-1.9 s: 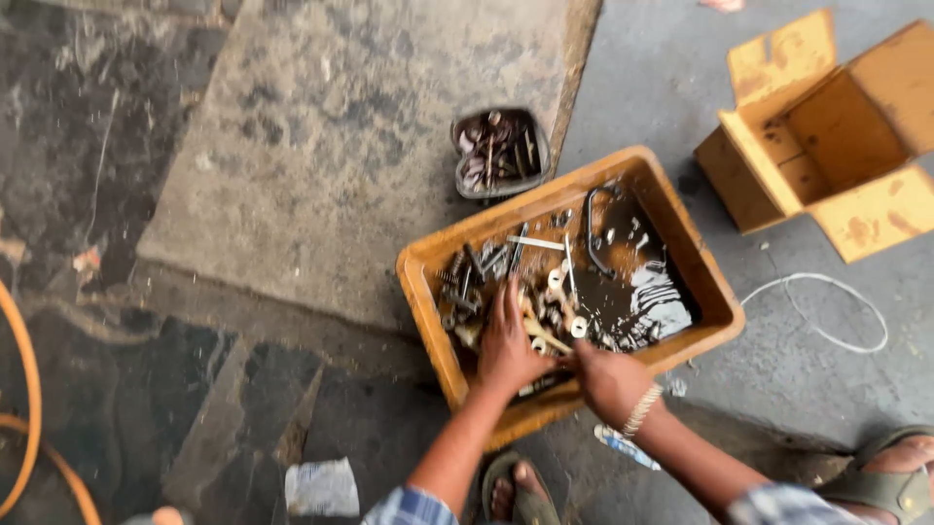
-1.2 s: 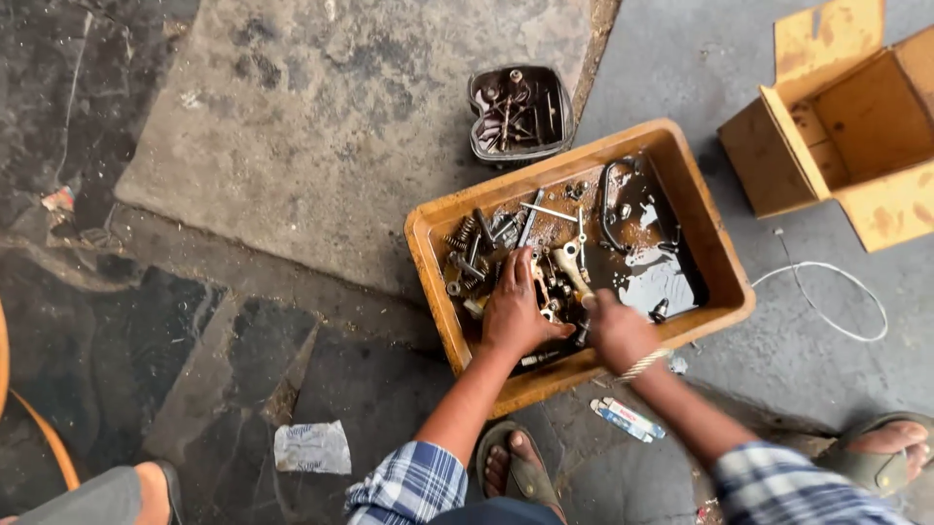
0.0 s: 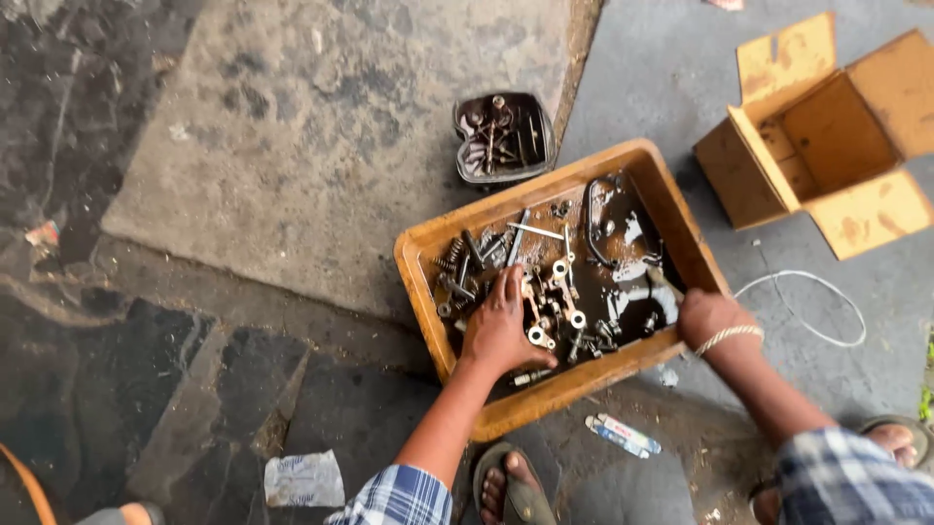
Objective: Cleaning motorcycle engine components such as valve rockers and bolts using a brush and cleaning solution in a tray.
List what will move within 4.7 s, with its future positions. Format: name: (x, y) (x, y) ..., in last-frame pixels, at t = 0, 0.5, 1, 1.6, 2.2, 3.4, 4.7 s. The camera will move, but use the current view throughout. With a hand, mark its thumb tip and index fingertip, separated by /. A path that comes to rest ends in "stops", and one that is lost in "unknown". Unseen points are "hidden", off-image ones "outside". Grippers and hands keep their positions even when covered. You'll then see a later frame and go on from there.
cream toothbrush: (670, 287) (585, 322) (572, 286) (577, 295) (645, 301) (585, 309) (590, 325)
brass-coloured rocker arm assembly: (550, 306) (553, 299) (557, 292) (564, 290) (570, 290) (566, 291) (569, 302)
left hand: (560, 357)/(510, 257) (571, 341)/(502, 266) (588, 329)/(519, 264) (575, 345)/(532, 252) (572, 341)/(544, 238) (577, 332)/(540, 248) (548, 343)/(539, 255)
right hand: (684, 308)/(692, 310) (598, 342)/(609, 342) (582, 313)/(594, 318) (587, 310)/(604, 320) (654, 313)/(674, 319) (594, 323)/(604, 337) (607, 316)/(630, 318)

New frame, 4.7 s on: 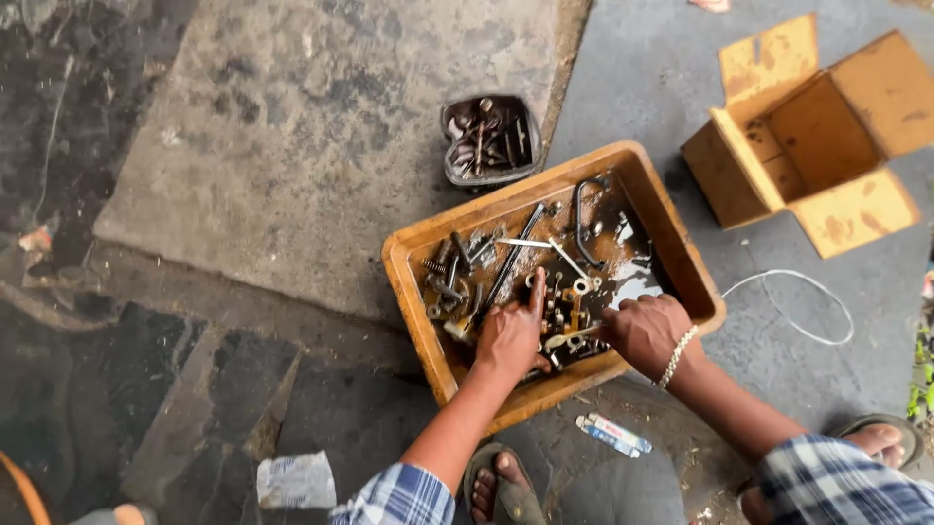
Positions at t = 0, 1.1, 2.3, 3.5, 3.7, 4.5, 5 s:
cream toothbrush: (581, 334) (684, 276) (564, 338) (577, 306) (563, 309) (538, 324) (544, 335)
brass-coloured rocker arm assembly: (560, 311) (555, 310) (535, 301) (534, 291) (535, 290) (533, 285) (541, 296)
left hand: (540, 352)/(530, 265) (566, 333)/(535, 294) (535, 310)/(509, 281) (538, 301)/(512, 281) (540, 301)/(511, 279) (546, 306)/(510, 273) (555, 322)/(522, 278)
right hand: (597, 325)/(619, 327) (705, 298)/(713, 305) (590, 385)/(577, 330) (577, 349)/(584, 312) (566, 355)/(574, 313) (553, 357)/(546, 323) (567, 358)/(553, 329)

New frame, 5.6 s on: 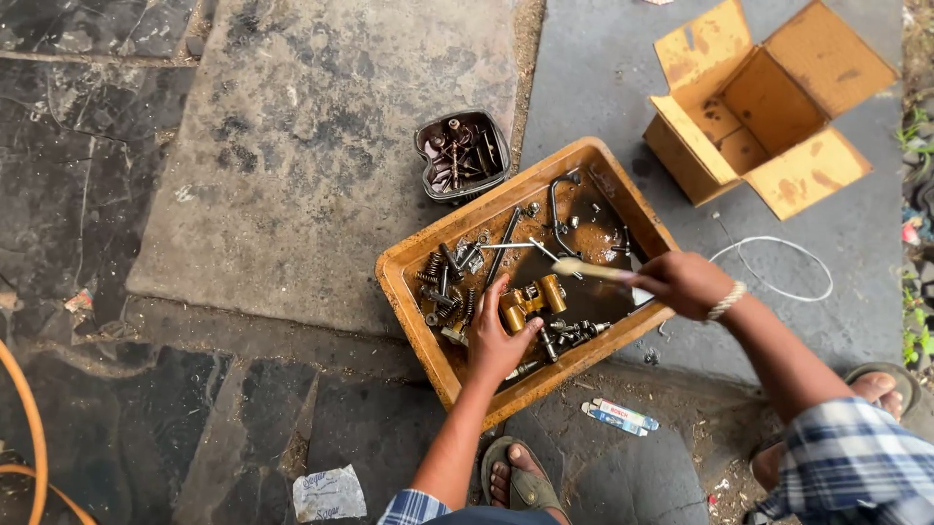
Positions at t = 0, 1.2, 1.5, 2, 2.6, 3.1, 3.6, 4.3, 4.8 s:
cream toothbrush: (601, 273) (523, 330) (548, 300) (542, 308) (559, 317) (550, 318) (607, 290) (654, 284) (551, 328)
brass-coloured rocker arm assembly: (533, 302) (526, 301) (527, 304) (527, 308) (528, 306) (528, 308) (528, 311) (528, 299) (509, 325)
left hand: (544, 324)/(511, 278) (517, 312)/(499, 307) (521, 311)/(490, 277) (521, 312)/(491, 279) (522, 314)/(498, 290) (522, 317)/(505, 298) (513, 322)/(493, 295) (550, 317)/(515, 262) (536, 344)/(488, 301)
right hand: (630, 282)/(640, 286) (565, 362)/(545, 322) (584, 345)/(567, 305) (562, 344)/(558, 318) (578, 345)/(571, 324) (566, 344)/(558, 329) (624, 318)/(624, 311) (659, 302)/(666, 311) (580, 371)/(571, 336)

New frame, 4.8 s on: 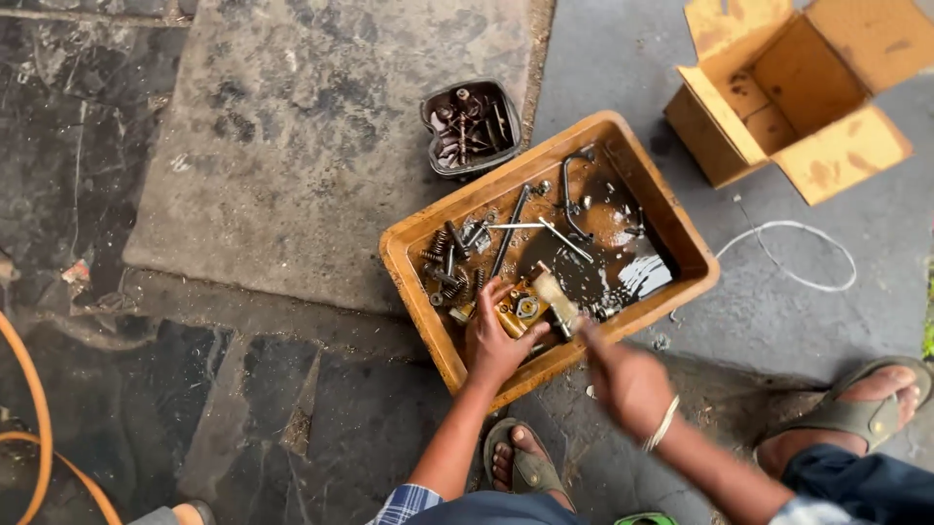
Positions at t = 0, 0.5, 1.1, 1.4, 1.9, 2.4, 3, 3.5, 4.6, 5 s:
cream toothbrush: (566, 311) (530, 330) (529, 319) (533, 337) (604, 320) (612, 309) (569, 302) (565, 302) (575, 304) (575, 304)
left hand: (550, 326)/(502, 281) (549, 320)/(512, 295) (543, 323)/(509, 297) (543, 323)/(508, 299) (557, 328)/(508, 283) (535, 316)/(505, 283) (544, 322)/(507, 298) (541, 321)/(505, 294) stops
right hand: (593, 355)/(586, 320) (563, 376)/(549, 325) (561, 377)/(548, 326) (566, 394)/(556, 342) (651, 353)/(630, 317) (638, 328)/(643, 328) (606, 315)/(590, 300) (599, 323)/(588, 307) (613, 344)/(594, 302) (615, 342)/(597, 303)

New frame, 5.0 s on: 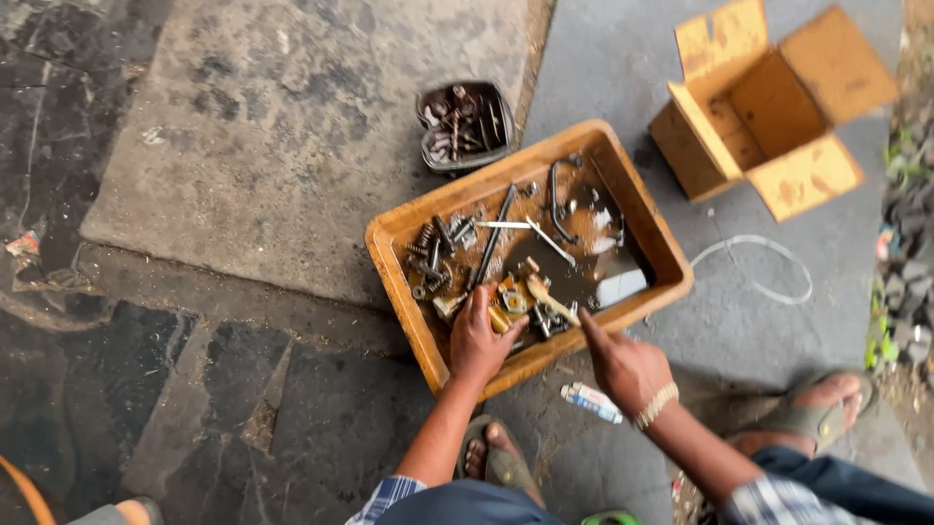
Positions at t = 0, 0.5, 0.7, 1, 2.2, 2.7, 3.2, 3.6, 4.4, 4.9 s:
cream toothbrush: (560, 309) (632, 282) (604, 309) (599, 302) (526, 320) (530, 312) (543, 323) (534, 310) (521, 318) (639, 298)
left hand: (527, 318)/(492, 290) (554, 317)/(506, 253) (543, 319)/(506, 269) (535, 310)/(508, 280) (538, 312)/(506, 285) (538, 311)/(505, 283) (535, 317)/(507, 290) (532, 322)/(506, 297) (531, 333)/(505, 270) (537, 355)/(501, 293)
right hand: (597, 346)/(582, 308) (661, 303)/(649, 294) (641, 316)/(639, 317) (631, 314)/(623, 316) (551, 352)/(547, 329) (550, 353)/(547, 329) (585, 335)/(566, 308) (589, 315)/(557, 294) (541, 350)/(531, 341) (672, 305)/(656, 302)

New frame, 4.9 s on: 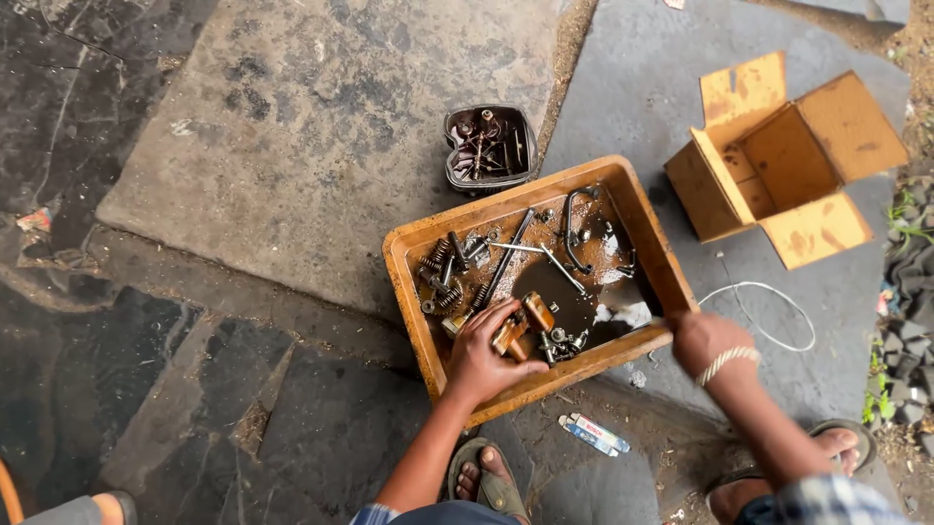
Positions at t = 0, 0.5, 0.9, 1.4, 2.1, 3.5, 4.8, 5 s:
cream toothbrush: (647, 319) (657, 312) (567, 338) (553, 356) (553, 351) (588, 336) (542, 342) (549, 352)
left hand: (545, 366)/(514, 302) (528, 369)/(509, 316) (544, 336)/(505, 293) (555, 352)/(506, 291) (547, 343)/(518, 295) (557, 342)/(526, 292) (545, 351)/(528, 290) (543, 343)/(529, 292)
right hand: (679, 328)/(663, 325) (678, 326)/(678, 333) (588, 361)/(594, 364) (572, 378)/(580, 386) (563, 373)/(570, 380) (601, 364)/(605, 372) (552, 369)/(562, 381) (557, 369)/(563, 377)

